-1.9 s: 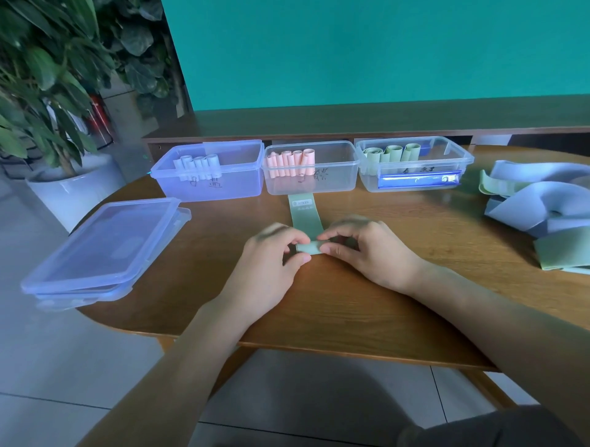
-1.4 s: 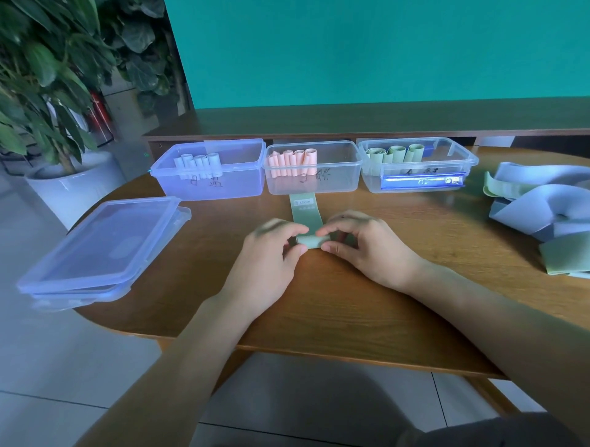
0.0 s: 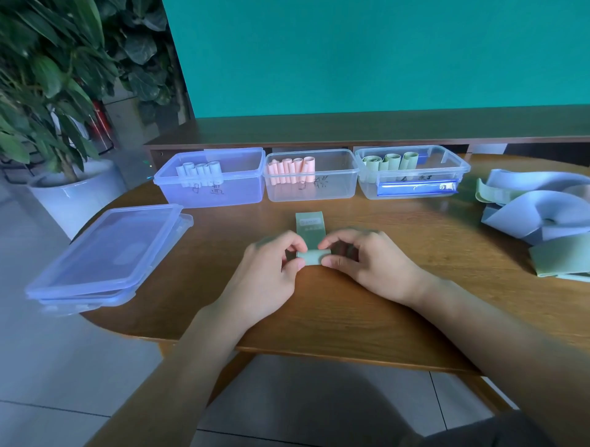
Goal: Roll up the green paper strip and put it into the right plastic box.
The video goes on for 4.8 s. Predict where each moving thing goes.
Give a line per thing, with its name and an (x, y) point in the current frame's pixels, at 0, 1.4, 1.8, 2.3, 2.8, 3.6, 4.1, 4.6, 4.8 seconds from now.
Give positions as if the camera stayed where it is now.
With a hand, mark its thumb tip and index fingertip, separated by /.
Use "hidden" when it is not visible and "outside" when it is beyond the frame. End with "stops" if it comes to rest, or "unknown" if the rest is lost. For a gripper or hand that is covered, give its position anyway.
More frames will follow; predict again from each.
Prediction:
green paper strip: (313, 243) (309, 229) (310, 222) (309, 220) (310, 214) (308, 205) (325, 195) (426, 146) (447, 148)
left hand: (300, 258)/(305, 250) (308, 237)/(309, 224) (306, 225)/(306, 210) (308, 226)/(309, 207) (307, 221)/(306, 200) (306, 210)/(305, 195) (321, 199)/(320, 186) (399, 158)/(392, 153) (399, 160)/(393, 151)
right hand: (326, 261)/(320, 249) (319, 231)/(314, 222) (321, 229)/(316, 215) (322, 226)/(316, 212) (319, 222)/(314, 199) (316, 211)/(312, 191) (337, 199)/(333, 188) (438, 138)/(437, 139) (451, 144)/(461, 145)

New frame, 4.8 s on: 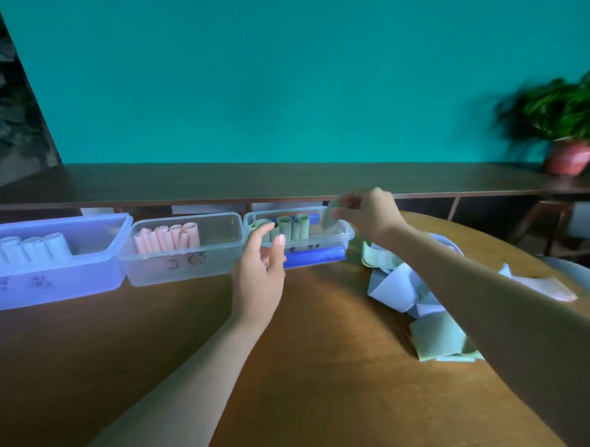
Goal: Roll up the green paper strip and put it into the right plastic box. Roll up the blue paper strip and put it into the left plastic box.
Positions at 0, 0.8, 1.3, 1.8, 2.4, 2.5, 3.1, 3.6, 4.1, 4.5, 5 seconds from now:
green paper strip: (331, 215) (317, 226) (324, 226) stops
blue paper strip: (397, 289) (397, 289) (397, 289) (397, 289) (397, 289) (397, 289) (419, 284) (417, 278) (371, 281) (308, 291) (29, 432)
left hand: (278, 236)/(274, 224) (291, 245)/(286, 231) (292, 244)/(285, 230) (305, 265)/(298, 246) (375, 300)/(367, 280) (383, 302)/(374, 282) (423, 289)/(404, 256) (399, 273)/(396, 267) (333, 205)/(347, 206) (250, 167)/(255, 165) unknown
right hand: (334, 212)/(344, 211) (313, 222)/(318, 213) (322, 218)/(326, 207) (356, 234)/(361, 237) (428, 298)/(429, 300) (434, 305)/(435, 305) (459, 311)/(453, 310) (455, 308)/(449, 295) (429, 273)/(429, 263) (381, 258)/(384, 273) unknown

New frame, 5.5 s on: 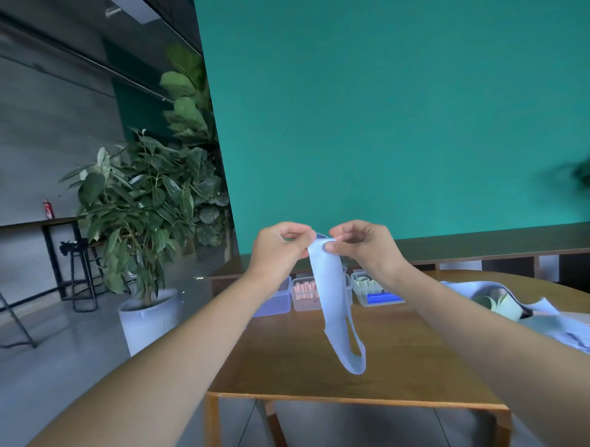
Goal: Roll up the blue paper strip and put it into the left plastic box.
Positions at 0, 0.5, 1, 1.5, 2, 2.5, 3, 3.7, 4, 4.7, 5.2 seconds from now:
blue paper strip: (334, 302) (317, 321) (300, 321) (294, 328) (309, 322) (328, 311) (330, 310) (327, 362) (328, 357) (329, 362) (325, 352)
left hand: (311, 235)/(311, 233) (311, 240)/(310, 233) (299, 259)/(303, 239) (274, 262)/(286, 244) (282, 268)/(289, 257) (320, 245)/(322, 242) (312, 234)/(324, 217) (311, 294)/(314, 289) (314, 300)/(314, 294) (311, 309)/(308, 303) (309, 330)/(308, 322)
right hand: (327, 249)/(332, 238) (322, 257)/(328, 249) (318, 275)/(315, 273) (305, 294)/(302, 283) (312, 263)/(318, 258) (333, 245)/(337, 248) (334, 246)/(334, 236) (324, 311)/(327, 315) (325, 315)/(329, 320) (324, 318)/(329, 317) (329, 338)/(330, 332)

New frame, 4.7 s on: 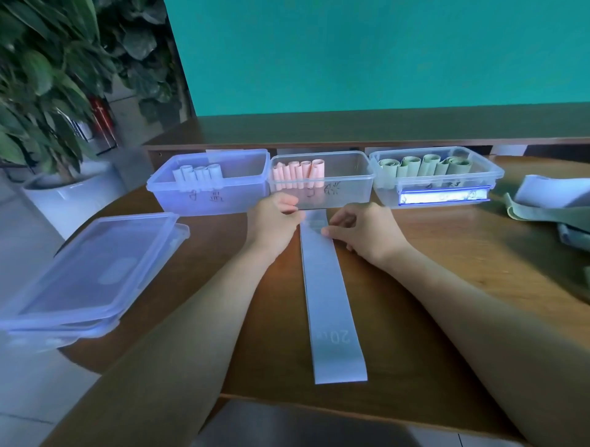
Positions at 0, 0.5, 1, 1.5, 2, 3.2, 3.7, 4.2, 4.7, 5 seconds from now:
left hand: (302, 210)/(298, 199) (300, 251)/(298, 235) (327, 374)/(326, 360) (328, 386)/(320, 344) (327, 388)/(327, 374) (322, 362)/(332, 363) (331, 369)/(330, 364) (326, 354)/(329, 356) (330, 358)/(331, 352) (327, 349)/(331, 340)
right hand: (324, 227)/(333, 226) (336, 268)/(335, 254) (354, 399)/(349, 377) (355, 401)/(345, 339) (356, 394)/(348, 376) (350, 366)/(342, 367) (354, 383)/(347, 370) (350, 363)/(359, 362) (349, 346)/(361, 347) (351, 363)/(350, 352)

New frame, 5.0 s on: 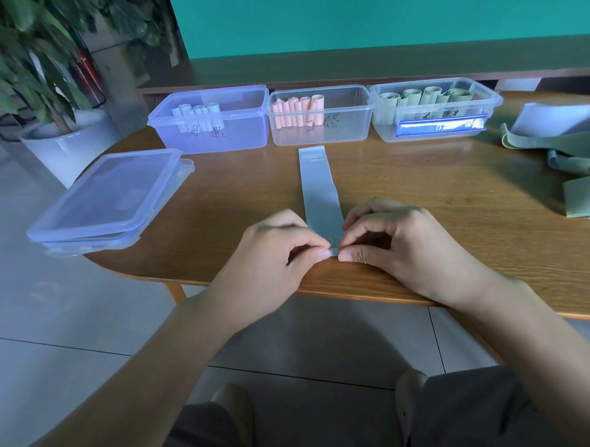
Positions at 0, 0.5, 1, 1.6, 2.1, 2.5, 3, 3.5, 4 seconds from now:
blue paper strip: (321, 202) (321, 198) (319, 196) (319, 193) (320, 191) (319, 190) (317, 192) (320, 211) (318, 206)
left hand: (323, 248)/(327, 243) (322, 248)/(320, 244) (317, 241)/(319, 233) (321, 233)/(320, 226) (316, 229)/(322, 224) (320, 223)/(320, 214) (316, 223)/(319, 213) (317, 241)/(318, 239) (319, 247)/(321, 235)
right hand: (344, 259)/(343, 252) (343, 242)/(340, 236) (344, 240)/(342, 241) (337, 239)/(338, 234) (339, 223)/(335, 224) (337, 225)/(336, 220) (339, 224)/(337, 219) (346, 243)/(339, 231) (340, 240)/(334, 232)

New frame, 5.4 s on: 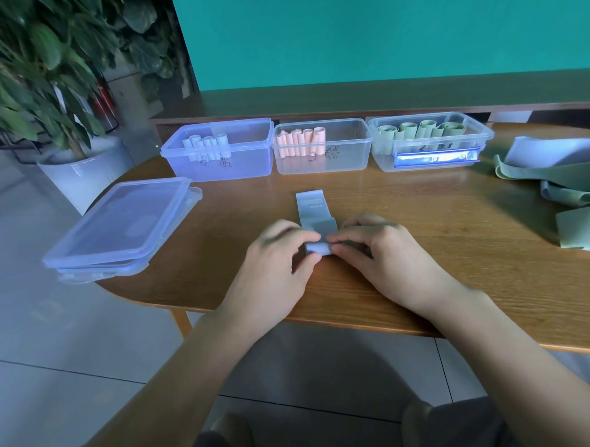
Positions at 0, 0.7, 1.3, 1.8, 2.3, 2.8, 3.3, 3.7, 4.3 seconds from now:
blue paper strip: (317, 228) (315, 222) (315, 219) (314, 216) (313, 211) (313, 207) (312, 203) (313, 199) (312, 195)
left hand: (314, 253)/(316, 237) (314, 243)/(315, 224) (312, 241)/(314, 221) (308, 232)/(309, 210) (302, 226)/(308, 208) (303, 223)/(308, 201) (306, 221)/(308, 196) (307, 215)/(308, 194) (303, 206)/(305, 187)
right hand: (335, 246)/(326, 240) (334, 242)/(324, 229) (333, 240)/(325, 224) (336, 230)/(322, 220) (334, 223)/(320, 214) (337, 216)/(320, 204) (334, 214)/(317, 199) (334, 210)/(316, 192) (331, 203)/(315, 183)

